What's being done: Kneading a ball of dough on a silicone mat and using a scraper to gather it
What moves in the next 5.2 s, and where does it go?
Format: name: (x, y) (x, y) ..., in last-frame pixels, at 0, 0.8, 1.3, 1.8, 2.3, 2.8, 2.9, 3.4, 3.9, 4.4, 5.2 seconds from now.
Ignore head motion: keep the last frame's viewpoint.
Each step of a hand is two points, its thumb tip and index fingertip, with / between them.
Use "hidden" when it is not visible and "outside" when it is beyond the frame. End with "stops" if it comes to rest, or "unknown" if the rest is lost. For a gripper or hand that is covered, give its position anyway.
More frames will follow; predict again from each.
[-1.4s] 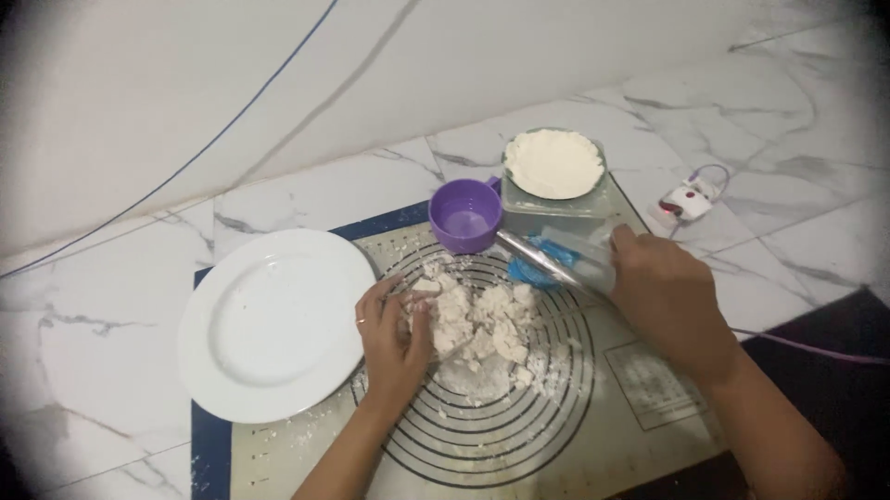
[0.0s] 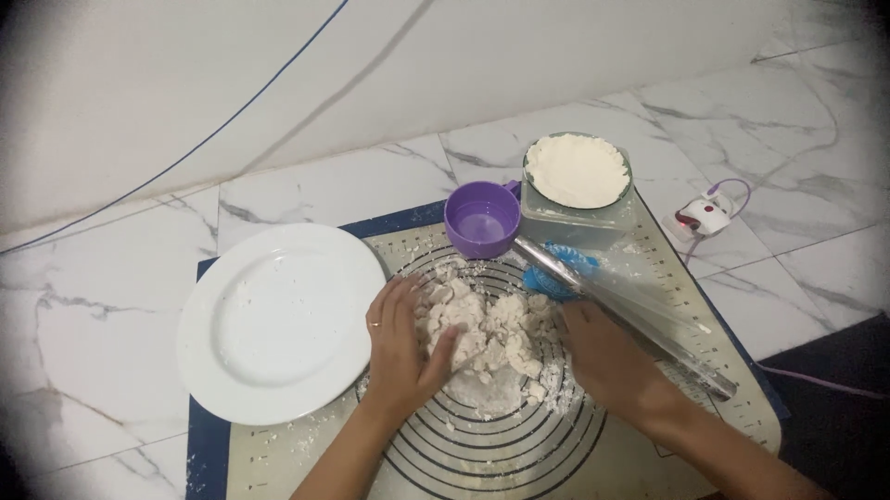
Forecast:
crumbly white dough: (485, 333) (472, 326) (465, 327) (462, 325) (462, 325) (461, 324) (461, 325) (444, 346) (453, 334) (461, 329) (469, 330)
left hand: (457, 329)/(431, 282) (442, 304)/(428, 275) (439, 304)/(423, 277) (434, 309)/(417, 274) (436, 311)/(417, 276) (434, 307)/(422, 278) (431, 303)/(422, 274) (408, 301)/(417, 269) (436, 311)/(450, 282) (436, 308)/(459, 294) (438, 306)/(458, 292)
right hand: (579, 347)/(557, 320) (465, 387)/(504, 292) (468, 364)/(487, 299) (469, 367)/(497, 330) (479, 365)/(505, 347) (496, 304)/(498, 311) (483, 289)/(487, 295) (426, 320)/(408, 315) (451, 309)/(428, 292) (533, 404)/(520, 321) (503, 400)/(501, 296)

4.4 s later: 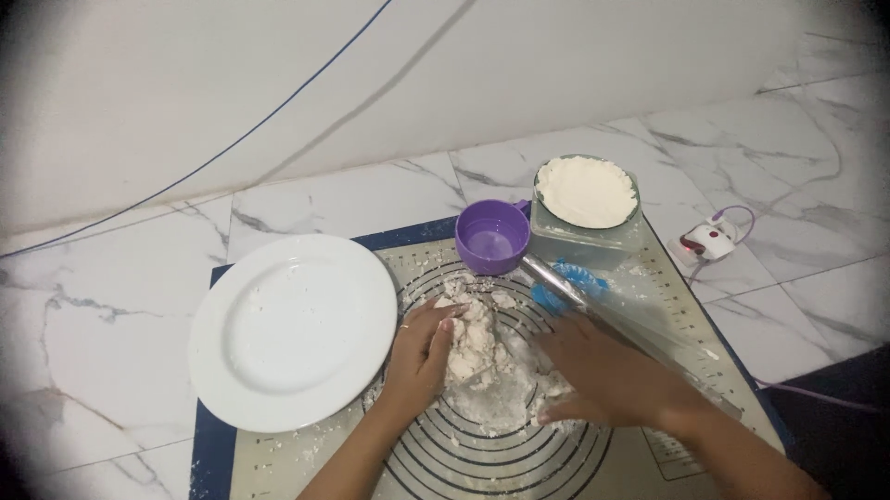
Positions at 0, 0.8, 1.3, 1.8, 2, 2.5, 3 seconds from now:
crumbly white dough: (471, 343) (479, 344) (465, 348) (455, 342) (454, 341) (451, 331) (450, 331)
left hand: (447, 320)/(470, 308) (450, 319)/(469, 306) (441, 316)/(453, 292) (436, 317)/(451, 295) (484, 402)/(450, 293) (486, 364)/(445, 292) (463, 353)/(454, 301)
right hand: (539, 421)/(528, 337) (510, 416)/(510, 312) (467, 419)/(447, 300) (447, 359)/(454, 315) (449, 349)/(456, 317) (462, 317)/(452, 311) (460, 307)/(468, 321)

